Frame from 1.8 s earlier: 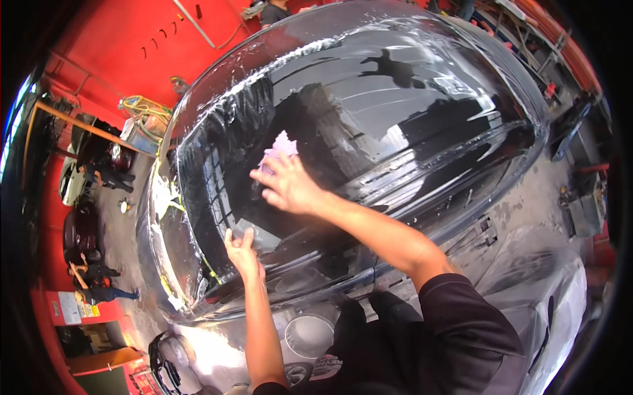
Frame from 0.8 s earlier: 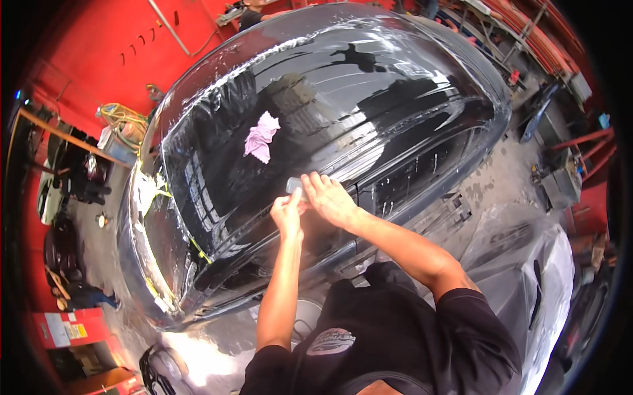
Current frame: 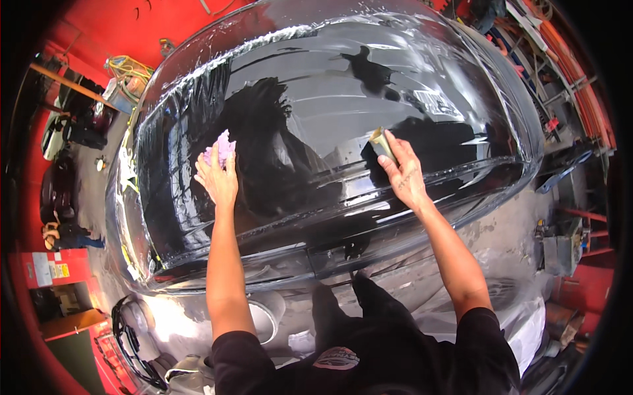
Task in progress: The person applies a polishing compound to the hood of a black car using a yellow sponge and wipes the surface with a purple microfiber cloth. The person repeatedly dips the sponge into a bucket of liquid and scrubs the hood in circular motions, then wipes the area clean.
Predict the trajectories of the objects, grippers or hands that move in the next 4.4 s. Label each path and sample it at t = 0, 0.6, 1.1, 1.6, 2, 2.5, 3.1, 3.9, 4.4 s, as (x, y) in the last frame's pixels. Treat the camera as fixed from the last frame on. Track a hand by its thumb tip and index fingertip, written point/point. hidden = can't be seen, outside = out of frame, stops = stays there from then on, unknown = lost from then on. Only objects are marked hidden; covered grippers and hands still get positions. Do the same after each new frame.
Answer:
purple microfiber cloth: (221, 152) (222, 152) (228, 153) (321, 54) (227, 114) (225, 116) (231, 109) stops
yellow-gray sanding sponge: (381, 146) (349, 65) (348, 64) (344, 55) (321, 39) (339, 79) (328, 48) (339, 71) (333, 72)
left hand: (232, 155)/(214, 144) (235, 156)/(215, 149) (238, 155)/(226, 145) (325, 55)/(322, 48) (237, 114)/(227, 107) (233, 114)/(226, 110) (240, 114)/(231, 102) stops
right hand: (382, 158)/(387, 132) (354, 78)/(348, 58) (352, 75)/(347, 56) (342, 68)/(337, 51) (327, 47)/(322, 34) (347, 92)/(336, 74) (336, 56)/(324, 42) (349, 82)/(335, 64) (340, 81)/(325, 65)

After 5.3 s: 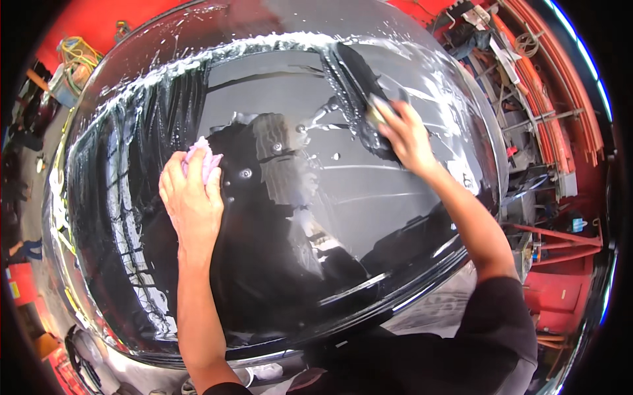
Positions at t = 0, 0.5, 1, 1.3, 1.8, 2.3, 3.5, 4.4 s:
yellow-gray sanding sponge: (377, 112) (381, 91) (389, 92) (383, 32) (369, 29) (338, 23) (374, 102) (368, 74)
left hand: (211, 170)/(198, 149) (210, 172)/(198, 152) (209, 174)/(198, 154) (217, 164)/(209, 142) (219, 166)/(209, 143) (219, 164)/(209, 142) (225, 168)/(211, 147) (207, 172)/(196, 152)
right hand: (382, 128)/(376, 102) (389, 107)/(381, 84) (399, 107)/(390, 84) (389, 38)/(386, 25) (375, 38)/(368, 22) (346, 31)/(340, 18) (386, 115)/(374, 93) (378, 86)/(370, 65)

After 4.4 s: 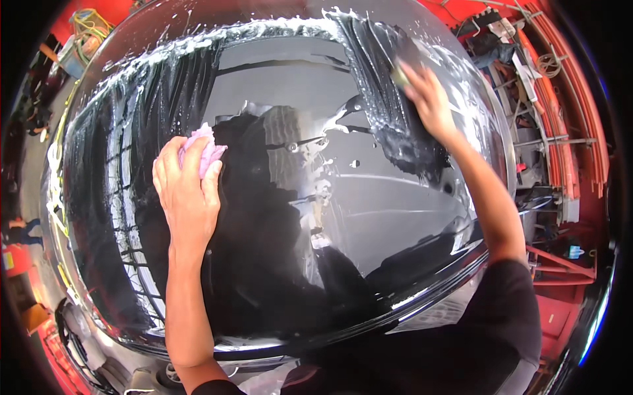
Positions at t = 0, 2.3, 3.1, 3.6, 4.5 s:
purple microfiber cloth: (201, 150) (221, 137) (184, 140) stops
yellow-gray sanding sponge: (400, 75) (329, 18) (280, 104) (230, 88) (283, 108)
left hand: (212, 163)/(202, 139) (238, 153)/(229, 126) (201, 144)/(185, 128) (208, 139)/(192, 120) (204, 145)/(191, 126)
right hand: (408, 90)/(403, 66) (343, 31)/(330, 10) (289, 102)/(261, 80) (253, 98)/(222, 82) (305, 121)/(276, 98)

